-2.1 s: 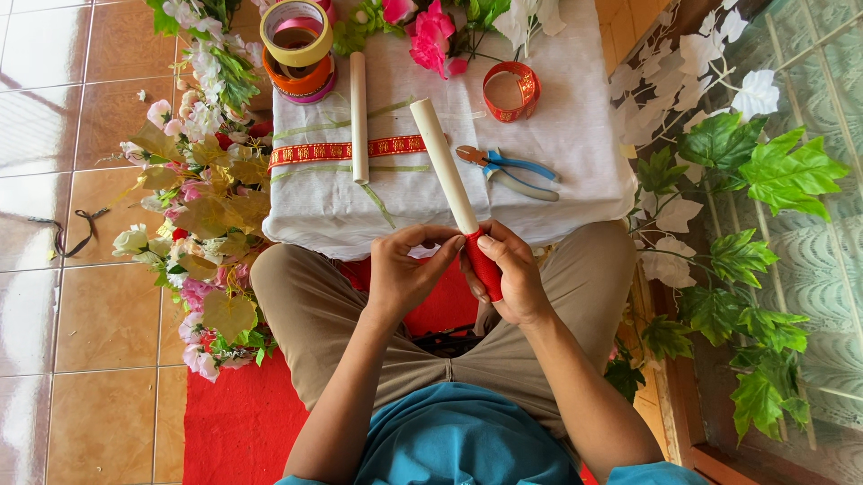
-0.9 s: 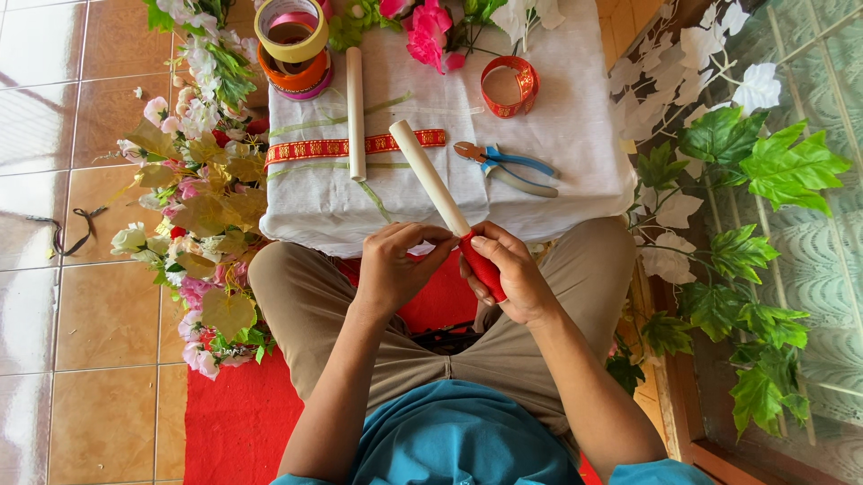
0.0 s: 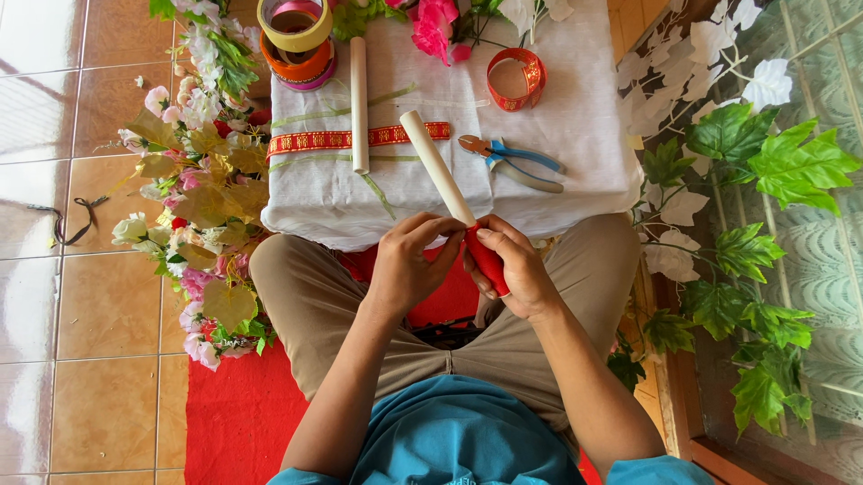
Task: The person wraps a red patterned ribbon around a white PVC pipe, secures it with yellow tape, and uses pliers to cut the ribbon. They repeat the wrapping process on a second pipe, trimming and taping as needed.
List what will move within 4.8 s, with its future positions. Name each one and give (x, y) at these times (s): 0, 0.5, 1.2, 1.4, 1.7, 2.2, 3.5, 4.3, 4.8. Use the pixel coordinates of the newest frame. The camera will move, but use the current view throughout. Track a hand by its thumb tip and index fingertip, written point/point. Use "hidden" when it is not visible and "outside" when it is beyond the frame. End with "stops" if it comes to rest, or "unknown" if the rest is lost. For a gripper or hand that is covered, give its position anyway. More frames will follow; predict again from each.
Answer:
white pipe with red-wrapped end: (457, 205) (461, 209) (496, 186) (498, 187) (485, 199) (456, 217) stops
left hand: (463, 235)/(466, 228) (464, 232)/(468, 232) (435, 219)/(450, 205) (439, 222)/(452, 208) (444, 224)/(459, 207) (453, 226)/(469, 221) (466, 251)/(463, 206) stops
right hand: (480, 231)/(463, 235) (492, 218)/(465, 252) (506, 212)/(476, 240) (509, 210)/(481, 243) (503, 227)/(471, 258) (467, 245)/(453, 267) (477, 252)/(454, 261) stops

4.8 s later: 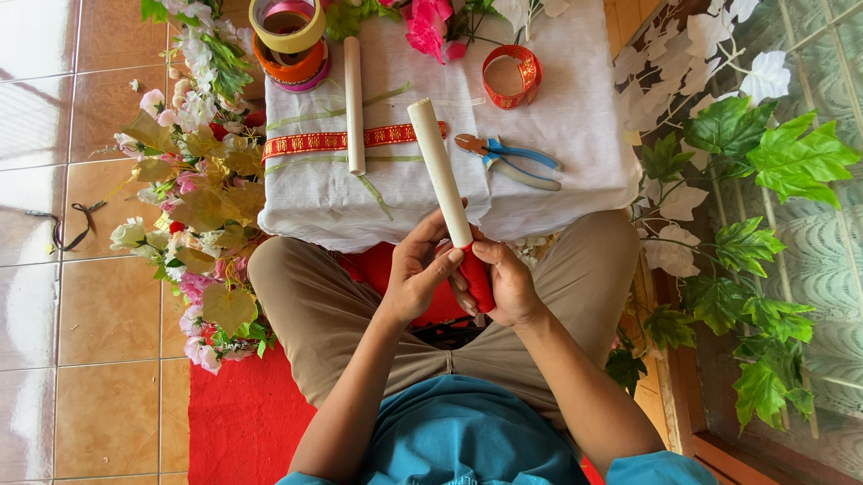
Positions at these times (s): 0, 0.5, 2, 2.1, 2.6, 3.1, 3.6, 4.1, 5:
white pipe with red-wrapped end: (453, 210) (454, 211) (448, 205) (448, 205) (448, 204) (440, 204) (445, 201) (447, 200) (433, 212)
left hand: (459, 251)/(460, 202) (465, 256)/(465, 210) (451, 233)/(453, 230) (451, 232)/(452, 228) (445, 228)/(450, 231) (438, 226)/(441, 231) (447, 234)/(449, 226) (449, 233)/(447, 227) (454, 243)/(454, 222)
right hand: (475, 245)/(451, 259) (484, 241)/(453, 261) (459, 249)/(455, 221) (459, 249)/(455, 219) (459, 247)/(454, 216) (448, 241)/(453, 207) (453, 240)/(460, 206) (458, 244)/(457, 213) (459, 246)/(438, 257)

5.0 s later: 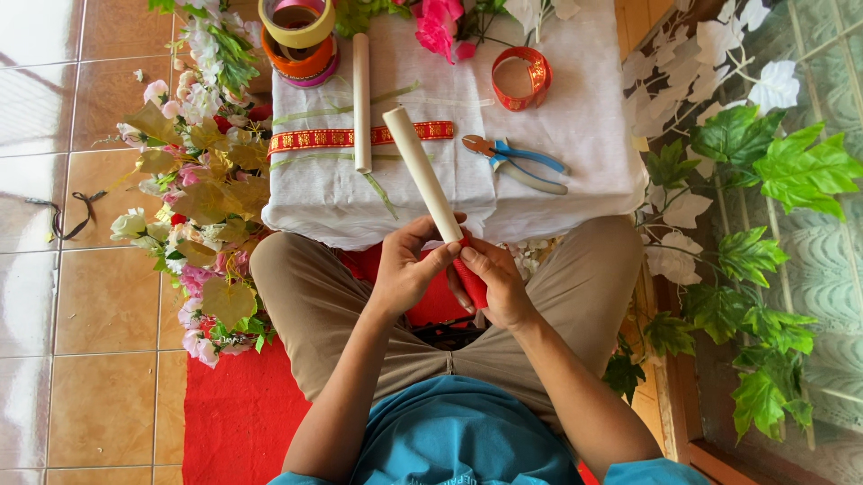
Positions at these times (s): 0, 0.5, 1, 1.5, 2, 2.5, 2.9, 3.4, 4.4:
white pipe with red-wrapped end: (440, 213) (428, 213) (426, 214) (433, 209) (432, 212) (422, 213) (420, 215) (410, 209) (503, 190)
left hand: (460, 245)/(461, 224) (456, 249)/(453, 232) (456, 250)/(451, 231) (459, 243)/(471, 241) (461, 241)/(471, 238) (451, 238)/(464, 241) (448, 235)/(463, 241) (438, 230)/(457, 232) (482, 256)/(484, 236)
right hand: (466, 248)/(443, 258) (475, 235)/(445, 267) (462, 243)/(450, 272) (466, 239)/(453, 272) (474, 236)/(450, 268) (469, 236)/(448, 265) (464, 236)/(443, 260) (454, 232)/(437, 264) (494, 224)/(518, 212)

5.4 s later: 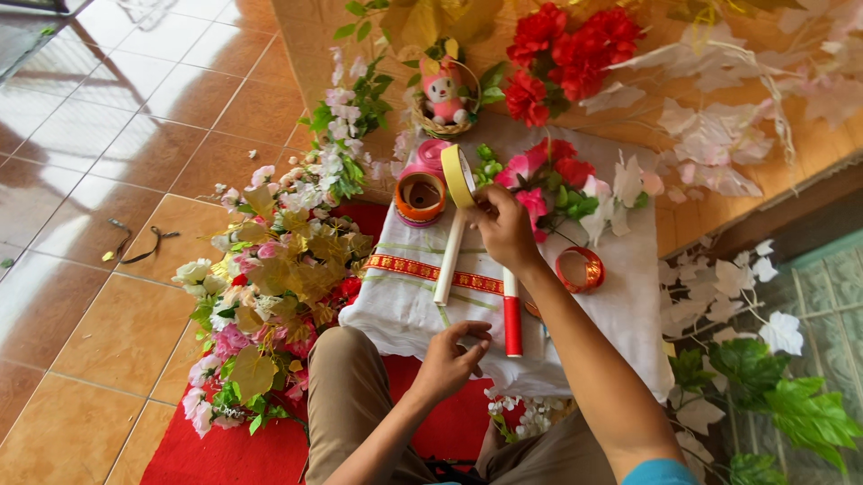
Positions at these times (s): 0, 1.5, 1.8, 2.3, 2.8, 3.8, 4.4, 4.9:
yellow tape roll: (458, 176) (494, 238) (486, 240) (502, 263) (492, 245) (488, 253) (485, 252) (480, 259)
left hand: (489, 341)/(492, 330) (501, 270)/(492, 262) (491, 265)/(486, 265) (495, 280)/(495, 268) (505, 281)/(485, 252) (504, 284)/(483, 253) (498, 276)/(491, 252) (500, 279)/(495, 255)
right hand: (463, 209)/(469, 209) (499, 272)/(497, 263) (495, 273)/(489, 263) (521, 265)/(505, 262) (509, 262)/(509, 243) (509, 264)/(508, 265) (514, 258)/(517, 242) (505, 257)/(504, 257)

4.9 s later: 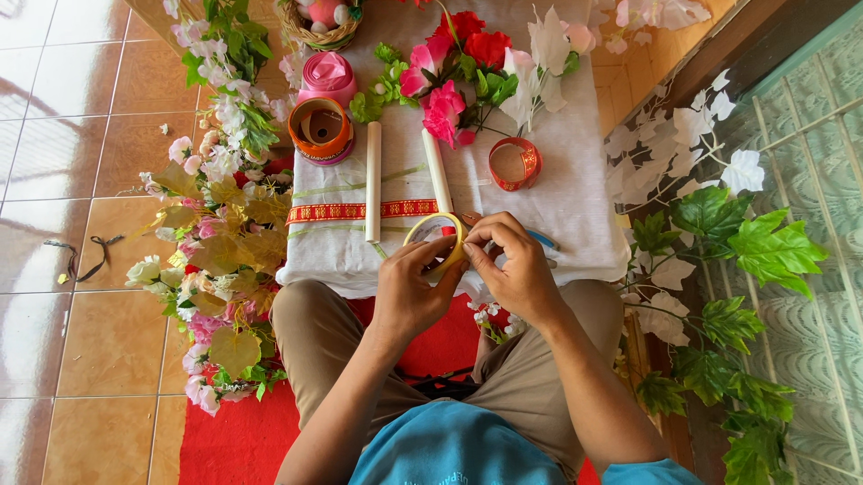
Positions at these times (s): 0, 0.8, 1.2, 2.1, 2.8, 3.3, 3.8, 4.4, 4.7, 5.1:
yellow tape roll: (434, 245) (433, 253) (435, 257) (425, 265) (425, 264) (419, 257) (420, 259) (417, 260) (417, 261) (407, 231)
left hand: (464, 263)/(458, 238) (464, 263)/(456, 241) (459, 263)/(456, 242) (446, 260)/(447, 253) (448, 259)/(453, 255) (456, 261)/(456, 259) (449, 259)/(450, 254) (446, 260)/(448, 253) (443, 251)/(442, 243) (426, 235)/(416, 193)
right hand: (466, 240)/(466, 240) (469, 250)/(466, 252) (469, 246)/(467, 250) (462, 251)/(458, 238) (462, 251)/(459, 252) (469, 252)/(467, 255) (459, 258)/(458, 250) (484, 240)/(480, 240) (491, 228)/(482, 233) (506, 237)/(502, 235)

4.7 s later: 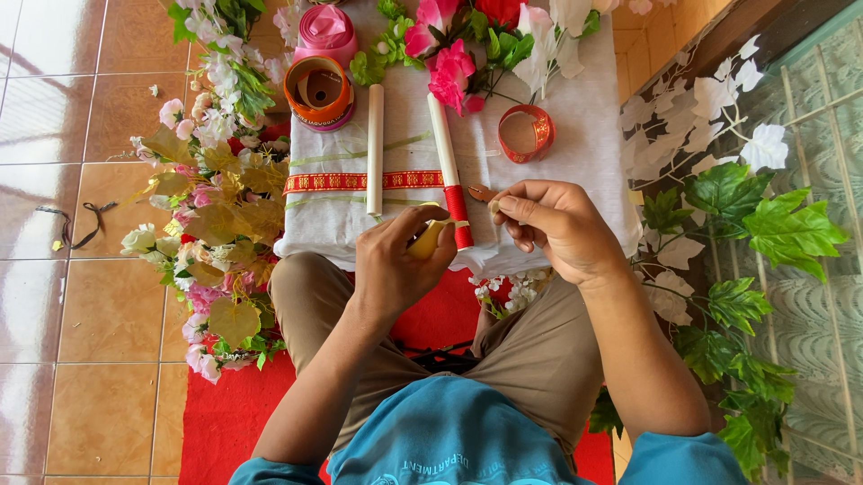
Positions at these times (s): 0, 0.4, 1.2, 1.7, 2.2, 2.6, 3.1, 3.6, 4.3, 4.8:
yellow tape roll: (423, 236) (413, 204) (345, 39) (318, 50) (307, 52) (310, 48) (318, 50) stops
curled red and gold patterned ribbon: (526, 133) (526, 133) (526, 133) (526, 133) (537, 113) (541, 113) (577, 143) (590, 179) (583, 174) (574, 172)
left hand: (450, 226)/(450, 217) (432, 208)/(423, 162) (371, 75)/(367, 36) (350, 75)/(335, 46) (344, 72)/(320, 35) (333, 65)/(307, 21) (533, 195)/(522, 137) (542, 206)/(539, 199) (554, 209)/(552, 200) (548, 212)/(545, 209)
right hand: (502, 202)/(492, 206) (517, 212)/(512, 209) (545, 237)/(539, 234) (567, 152)/(565, 117) (559, 147)/(548, 107) (553, 143)/(565, 101) (576, 178)/(599, 110) (585, 204)/(581, 175) (557, 205)/(556, 201) (553, 204)/(554, 199)

